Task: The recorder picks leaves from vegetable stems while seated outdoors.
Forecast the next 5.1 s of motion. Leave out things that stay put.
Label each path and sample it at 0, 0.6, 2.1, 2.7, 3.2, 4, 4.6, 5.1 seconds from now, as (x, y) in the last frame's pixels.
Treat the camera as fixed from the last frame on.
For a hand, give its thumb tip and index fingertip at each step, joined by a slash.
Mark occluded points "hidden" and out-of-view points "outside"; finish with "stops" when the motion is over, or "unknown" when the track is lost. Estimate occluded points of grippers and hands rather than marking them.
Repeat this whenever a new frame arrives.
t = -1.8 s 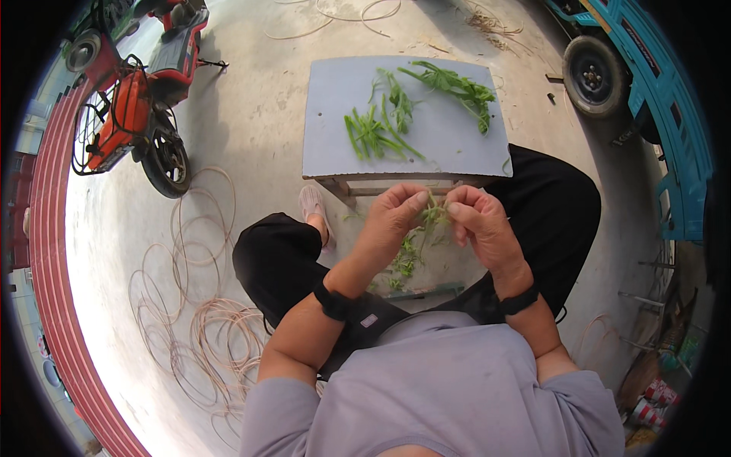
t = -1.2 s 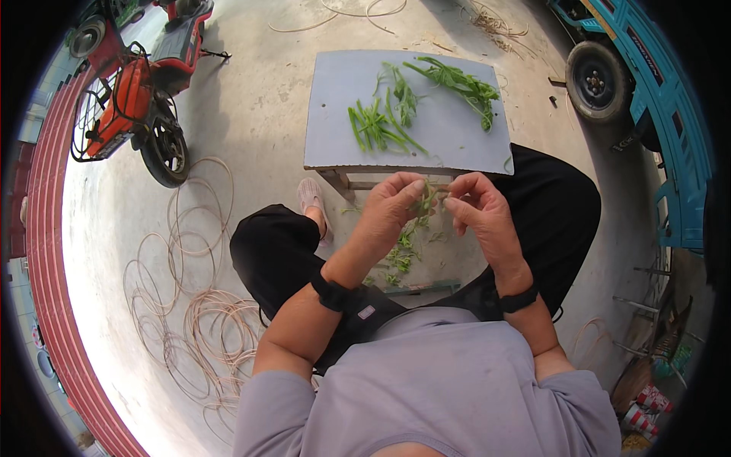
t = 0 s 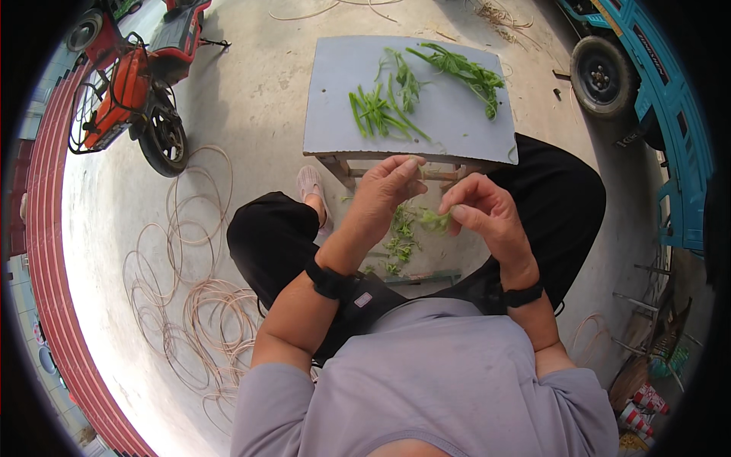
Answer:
short green vegetable stem: (427, 194) (440, 185) (427, 202) hidden hidden hidden hidden hidden
left hand: (410, 161)/(421, 163) (441, 192)/(443, 177) (426, 205)/(432, 190) (394, 149)/(382, 126) (388, 136)/(367, 111) (353, 103)/(341, 99) (374, 65)/(362, 66) (413, 58)/(408, 60)
right hand: (459, 208)/(456, 203) (445, 189)/(447, 187) (435, 222)/(434, 216) (443, 182)/(440, 155) (456, 135)/(452, 111) (480, 187)/(481, 175) (539, 133)/(536, 125) (448, 56)/(452, 47)

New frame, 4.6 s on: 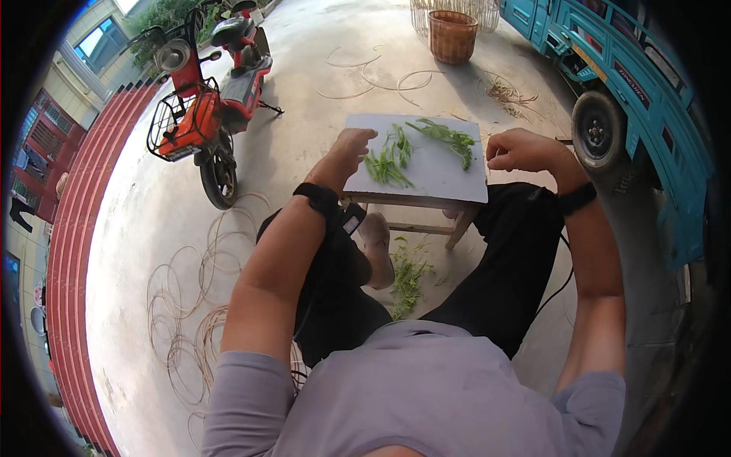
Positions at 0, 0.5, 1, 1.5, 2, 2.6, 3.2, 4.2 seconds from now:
leafy vegetable shoot with tendril: (445, 134) (444, 136) (445, 111) (422, 141) (421, 150) (423, 158) (431, 156) (429, 140)
left hand: (378, 133)/(373, 135) (402, 127)/(403, 130) (417, 129)/(417, 128) (412, 112)/(418, 118) (423, 131)/(427, 137) (425, 145)/(424, 144) (433, 141)/(431, 140) (390, 114)/(407, 120)
right hand: (493, 168)/(494, 165) (437, 127)/(442, 120) (446, 112)/(447, 111) (423, 126)/(418, 129) (432, 122)/(428, 122) (436, 133)/(434, 135) (443, 129)/(443, 133) (450, 127)/(445, 131)

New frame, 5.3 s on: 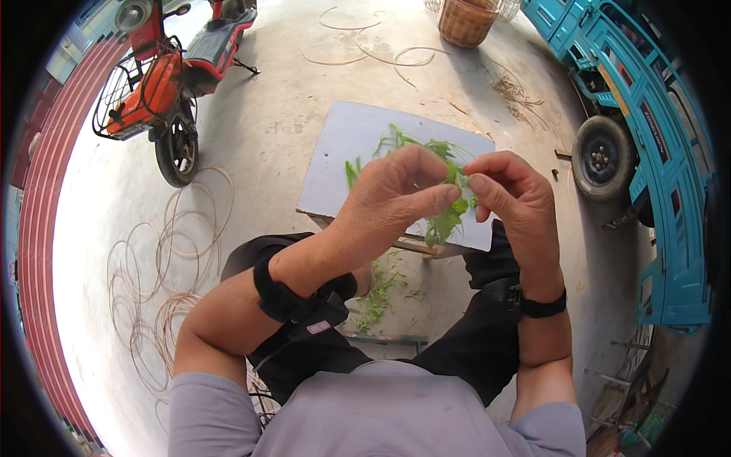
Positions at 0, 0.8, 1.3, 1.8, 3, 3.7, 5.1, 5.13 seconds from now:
leafy vegetable shoot with tendril: (450, 205) (447, 185) (442, 206) (455, 216) (444, 227) (438, 227) stops
left hand: (455, 196)/(447, 185) (442, 200)/(434, 187) (447, 199)/(440, 188) (435, 175)/(439, 176) (438, 183)/(434, 179) (443, 188)/(435, 185) (437, 197)/(435, 191) (437, 196)/(435, 190)
right hand: (475, 180)/(469, 173) (457, 187)/(455, 185) (458, 181)/(457, 181) (471, 190)/(467, 188) (458, 179)/(453, 178) (456, 178)/(447, 178) (453, 184)/(448, 185) (453, 184)/(448, 185)

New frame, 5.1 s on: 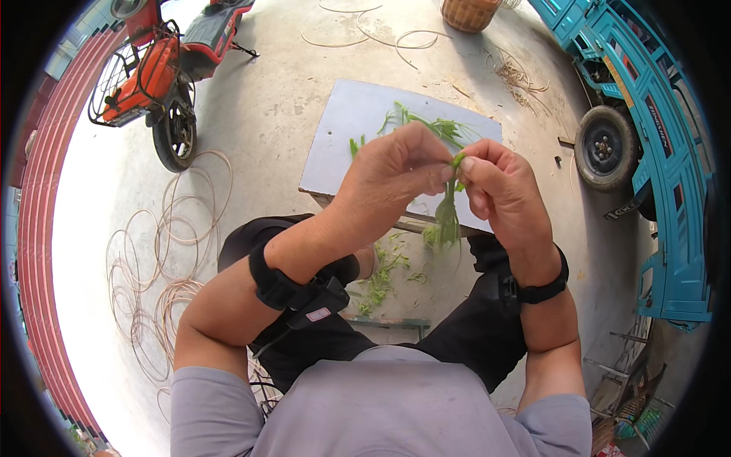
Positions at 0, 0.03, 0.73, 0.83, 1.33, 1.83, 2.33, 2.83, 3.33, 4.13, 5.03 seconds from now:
leafy vegetable shoot with tendril: (450, 203) (450, 203) (472, 193) (474, 195) (452, 196) (460, 216) (448, 213) (452, 199) (436, 204) (444, 198) (445, 199)
left hand: (451, 173)/(448, 167) (450, 173)/(448, 167) (427, 135)/(428, 135) (422, 132)/(424, 132) (417, 141)/(419, 137) (453, 165)/(455, 162) (458, 185)/(449, 171) (445, 155)/(447, 153) (437, 164)/(435, 160) (443, 159)/(443, 159) (441, 157)/(442, 168)
right hand: (466, 161)/(460, 162) (466, 161)/(460, 163) (531, 175)/(517, 171) (567, 190)/(553, 187) (633, 362)/(615, 356) (475, 163)/(467, 158) (464, 174)/(463, 175) (498, 150)/(489, 155) (440, 179)/(443, 167) (450, 176)/(448, 162) (449, 173)/(452, 166)

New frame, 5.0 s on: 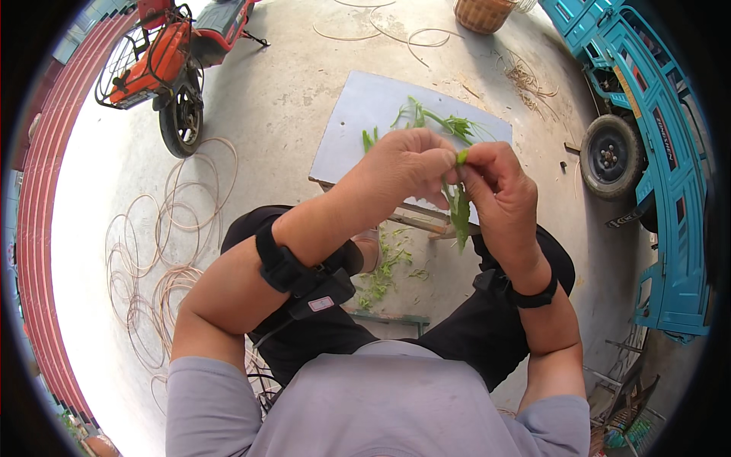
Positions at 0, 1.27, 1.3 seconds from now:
leafy vegetable shoot with tendril: (459, 194) (475, 184) (470, 185)
left hand: (458, 152)/(457, 163) (432, 197)/(426, 193) (444, 188)/(440, 185)
right hand: (463, 168)/(467, 162) (508, 150)/(501, 137) (501, 153)/(494, 140)

